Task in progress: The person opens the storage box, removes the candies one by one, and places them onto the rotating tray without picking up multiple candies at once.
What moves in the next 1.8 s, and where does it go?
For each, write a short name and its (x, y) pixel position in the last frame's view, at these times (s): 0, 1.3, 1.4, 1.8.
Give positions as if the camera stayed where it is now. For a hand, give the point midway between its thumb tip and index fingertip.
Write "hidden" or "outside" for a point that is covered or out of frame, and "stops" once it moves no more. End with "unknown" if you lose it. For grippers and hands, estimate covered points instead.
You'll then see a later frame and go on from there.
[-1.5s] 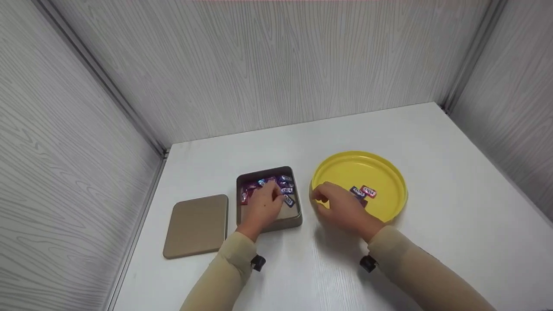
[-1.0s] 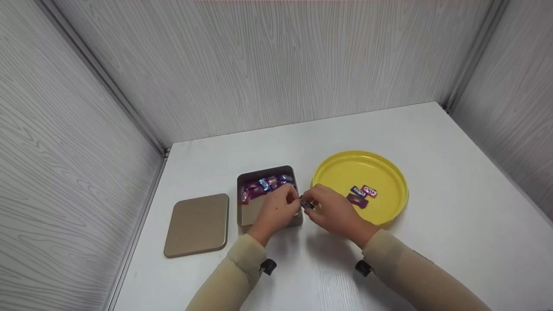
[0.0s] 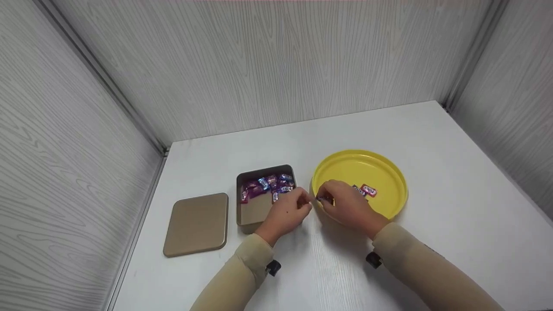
dark blue wrapped candy: (320, 200) (362, 181) (362, 181) hidden
left hand: (307, 199) (290, 196) (287, 195) (274, 192)
right hand: (317, 195) (357, 178) stops

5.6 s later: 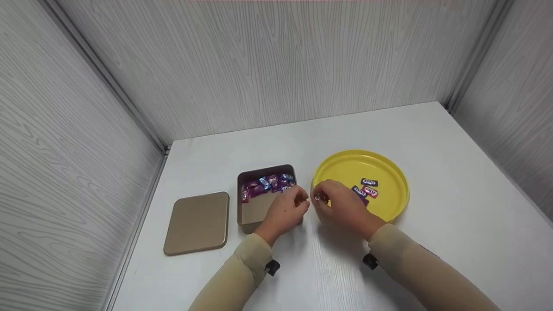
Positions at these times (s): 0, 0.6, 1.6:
dark wrapped candy with white label: (319, 197) (354, 182) hidden
left hand: (304, 196) (293, 197) (268, 193)
right hand: (312, 194) (349, 180) (347, 183)

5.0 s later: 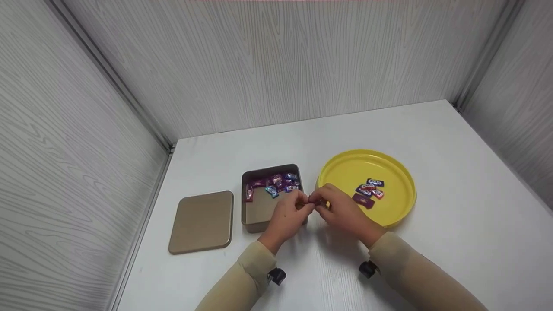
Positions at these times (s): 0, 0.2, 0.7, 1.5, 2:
purple wrapped candy: (313, 201) (318, 202) (347, 191) (351, 191) (352, 190)
left hand: (307, 199) (310, 200) (302, 200) (270, 192) (262, 192)
right hand: (309, 200) (314, 199) (342, 190) (348, 188) (349, 187)

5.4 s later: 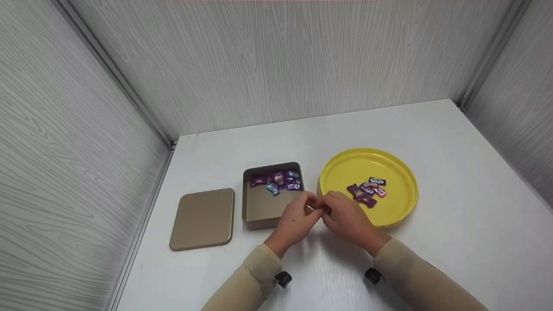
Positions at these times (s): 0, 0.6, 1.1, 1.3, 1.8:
pink-red wrapped candy: hidden (358, 193) (372, 190) hidden hidden
left hand: (318, 201) (306, 194) (295, 190) (286, 187) (274, 184)
right hand: (316, 205) (354, 187) (366, 187) (364, 185) (351, 187)

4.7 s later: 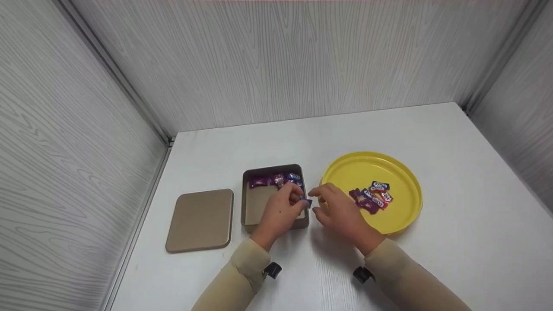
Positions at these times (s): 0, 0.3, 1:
left hand: (301, 194) (308, 196) (315, 199)

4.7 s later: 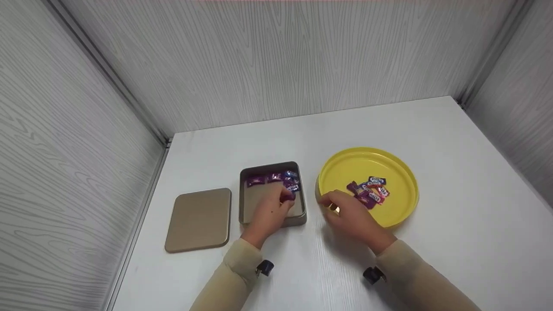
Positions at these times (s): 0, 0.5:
purple wrapped candy: (288, 196) (304, 204)
left hand: (289, 194) (306, 200)

